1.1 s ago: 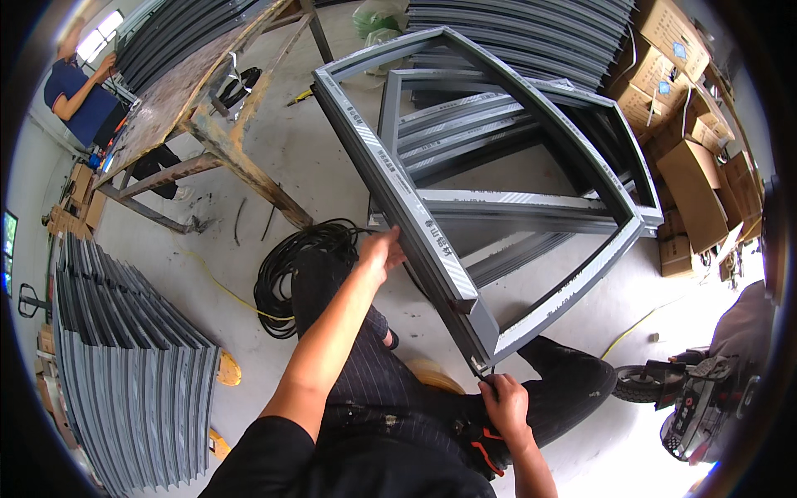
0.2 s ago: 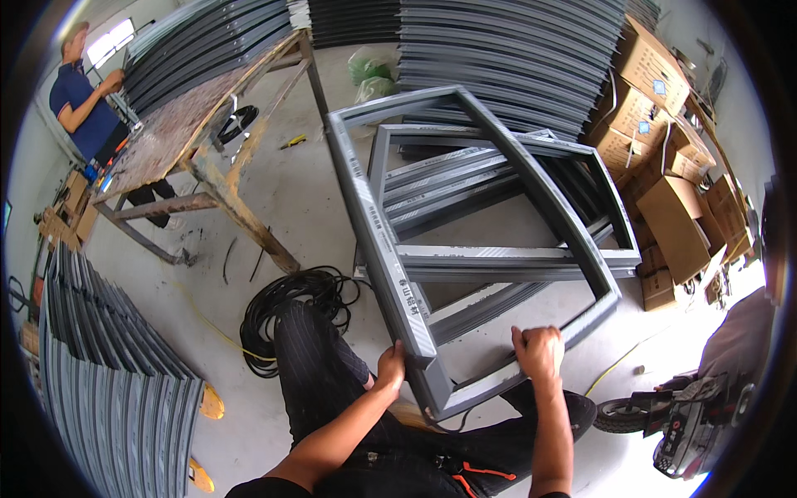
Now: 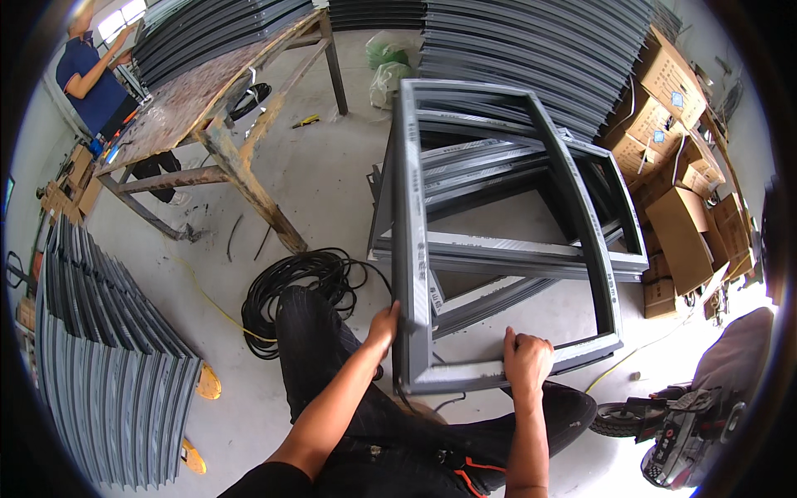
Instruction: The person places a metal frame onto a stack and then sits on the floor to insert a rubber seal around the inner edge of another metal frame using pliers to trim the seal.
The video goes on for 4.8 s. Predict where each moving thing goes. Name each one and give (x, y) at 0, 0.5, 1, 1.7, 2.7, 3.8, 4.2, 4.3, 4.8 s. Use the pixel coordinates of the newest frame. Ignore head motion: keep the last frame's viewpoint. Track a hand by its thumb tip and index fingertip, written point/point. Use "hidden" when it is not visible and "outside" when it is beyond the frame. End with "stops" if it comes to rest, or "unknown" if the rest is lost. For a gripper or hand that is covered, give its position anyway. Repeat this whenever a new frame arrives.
orange-handled cutting pliers: (471, 472) (471, 472) (466, 461) (453, 447) (417, 366) (471, 426) (464, 472) stops
black rubber seal strip: (413, 406) (413, 406) (388, 350) stops
left hand: (396, 299)/(401, 311) (384, 296)/(402, 310) (385, 350)/(395, 359) (387, 352)/(394, 361) (382, 351)/(380, 354) (384, 352)/(382, 354) (384, 351)/(387, 349) (383, 349)/(385, 348) (383, 326)/(386, 326)
right hand: (512, 331)/(518, 349) (509, 318)/(516, 318) (444, 462)/(453, 442) (444, 447)/(442, 433) (408, 377)/(410, 359) (463, 433)/(470, 416) (464, 456)/(467, 440) (453, 428)/(453, 413) (388, 379)/(398, 370)

